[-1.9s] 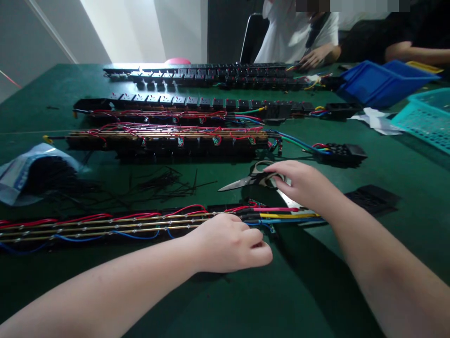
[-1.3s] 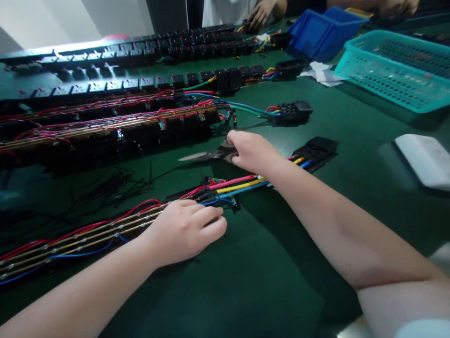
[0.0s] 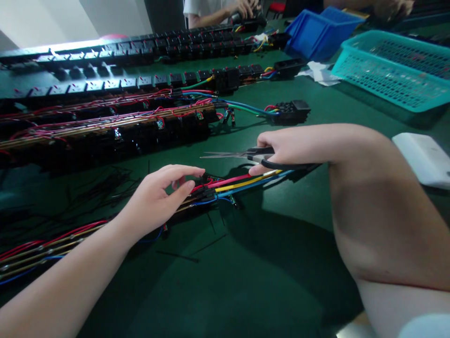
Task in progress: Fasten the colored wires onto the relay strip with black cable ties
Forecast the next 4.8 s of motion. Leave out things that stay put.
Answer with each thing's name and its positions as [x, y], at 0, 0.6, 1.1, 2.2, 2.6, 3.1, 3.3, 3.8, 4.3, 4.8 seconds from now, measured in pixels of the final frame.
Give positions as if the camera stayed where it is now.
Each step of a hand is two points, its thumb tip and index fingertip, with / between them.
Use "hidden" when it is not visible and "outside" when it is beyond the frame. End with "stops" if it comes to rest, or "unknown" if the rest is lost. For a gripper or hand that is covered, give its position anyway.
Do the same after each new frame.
gray-handled scissors: [246, 155] [249, 164] [248, 172] [223, 177] [221, 177] [221, 176] [221, 176] [229, 174] [285, 173] [276, 189]
short black cable tie tail: hidden hidden hidden [203, 179] [204, 179] [204, 178] [203, 176] [195, 170] [190, 171] [190, 171]
left hand: [194, 181]/[203, 172] [189, 175]/[198, 169] [185, 174]/[199, 167] [185, 178]/[204, 172] [185, 178]/[204, 172] [187, 179]/[203, 170] [188, 177]/[202, 168] [184, 171]/[193, 162] [182, 173]/[189, 170] [218, 216]/[222, 213]
right hand: [248, 175]/[265, 160] [256, 182]/[263, 168] [260, 194]/[256, 175] [236, 206]/[236, 174] [233, 205]/[234, 174] [229, 204]/[233, 173] [229, 204]/[233, 173] [237, 196]/[242, 169] [285, 189]/[297, 178] [287, 209]/[303, 191]

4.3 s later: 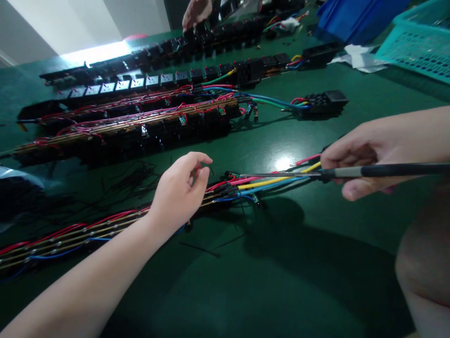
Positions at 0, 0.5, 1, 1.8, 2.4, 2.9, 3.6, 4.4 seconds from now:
gray-handled scissors: [320, 175] [306, 191] [301, 190] [298, 188] [297, 189] [280, 168] [263, 147] [251, 149]
left hand: [206, 171]/[212, 167] [241, 216]/[244, 213] [244, 217]/[246, 214] [243, 217]/[244, 214] [243, 217]/[244, 215] [199, 167]/[201, 155] [172, 170]/[174, 163] [175, 172]/[176, 174]
right hand: [322, 192]/[332, 180] [321, 214]/[339, 195] [309, 209]/[325, 193] [305, 206]/[315, 194] [305, 204]/[313, 193] unknown

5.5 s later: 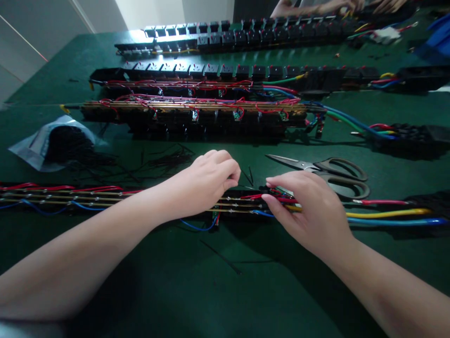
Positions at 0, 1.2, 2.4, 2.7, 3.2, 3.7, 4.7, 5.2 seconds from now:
black cable tie: [243, 187] [255, 193] [253, 193] [253, 193] [255, 194] [258, 194] [233, 168] [234, 171]
left hand: [233, 177]/[231, 184] [240, 192]/[241, 196] [239, 189]/[239, 195] [240, 190]/[240, 195] [239, 188]/[241, 196] [240, 189]/[241, 194] [218, 232]/[215, 196] [217, 218]/[222, 196]
right hand: [264, 195]/[263, 184] [266, 201]/[265, 200] [264, 201]/[264, 198] [264, 201]/[264, 200] [261, 202]/[265, 200] [270, 200]/[270, 200] [249, 163]/[254, 162] [244, 166]/[250, 166]

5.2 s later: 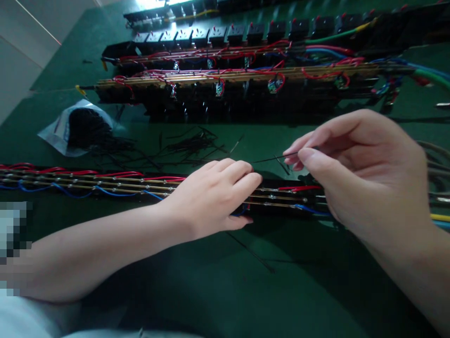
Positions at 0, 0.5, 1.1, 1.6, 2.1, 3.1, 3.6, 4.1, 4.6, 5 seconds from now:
left hand: [245, 211]/[252, 187] [240, 207]/[257, 185] [243, 209]/[265, 182] [244, 204]/[260, 186] [241, 206]/[261, 189] [241, 204]/[264, 181] [241, 204]/[258, 185] [243, 204]/[260, 173] [242, 203]/[248, 185] [242, 205]/[257, 185]
right hand: [292, 150]/[305, 150] [306, 148]/[321, 147] [299, 152]/[311, 150] stops

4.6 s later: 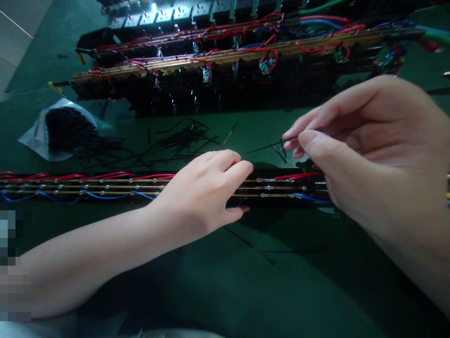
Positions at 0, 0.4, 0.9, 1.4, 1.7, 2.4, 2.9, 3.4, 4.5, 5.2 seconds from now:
left hand: [239, 196]/[245, 176] [240, 198]/[253, 176] [239, 196]/[253, 176] [236, 198]/[252, 180] [234, 198]/[257, 175] [239, 198]/[264, 161] [235, 163]/[233, 171] [238, 167]/[245, 175] [241, 172]/[249, 172] [235, 168]/[247, 164]
right hand: [293, 134]/[309, 132] [295, 132]/[310, 133] [291, 132]/[309, 134] [297, 132]/[311, 136] [300, 132]/[314, 137] [294, 136]/[313, 137] [300, 129]/[320, 129] [298, 131]/[314, 128] [303, 128]/[321, 125] [302, 129]/[320, 128]

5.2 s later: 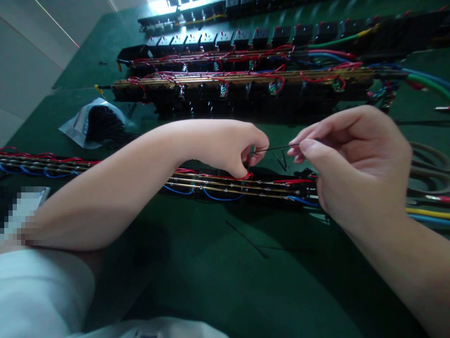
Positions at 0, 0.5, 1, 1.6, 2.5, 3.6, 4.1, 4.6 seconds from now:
black cable tie: [283, 147] [283, 147] [282, 148] [286, 149] [280, 150] [273, 150] [278, 169] [265, 173]
left hand: [240, 170]/[251, 168] [240, 167]/[254, 165] [245, 173]/[258, 153] [242, 195]/[255, 160] [241, 197]/[254, 172] [244, 175]/[246, 179] [234, 176]/[246, 180] [233, 175]/[244, 180]
right hand: [297, 142]/[309, 142] [296, 142]/[308, 143] [298, 143]/[311, 145] [297, 142]/[312, 142] [292, 143]/[304, 141] [288, 145]/[290, 141] [296, 157]/[293, 158] [285, 170]/[280, 170]

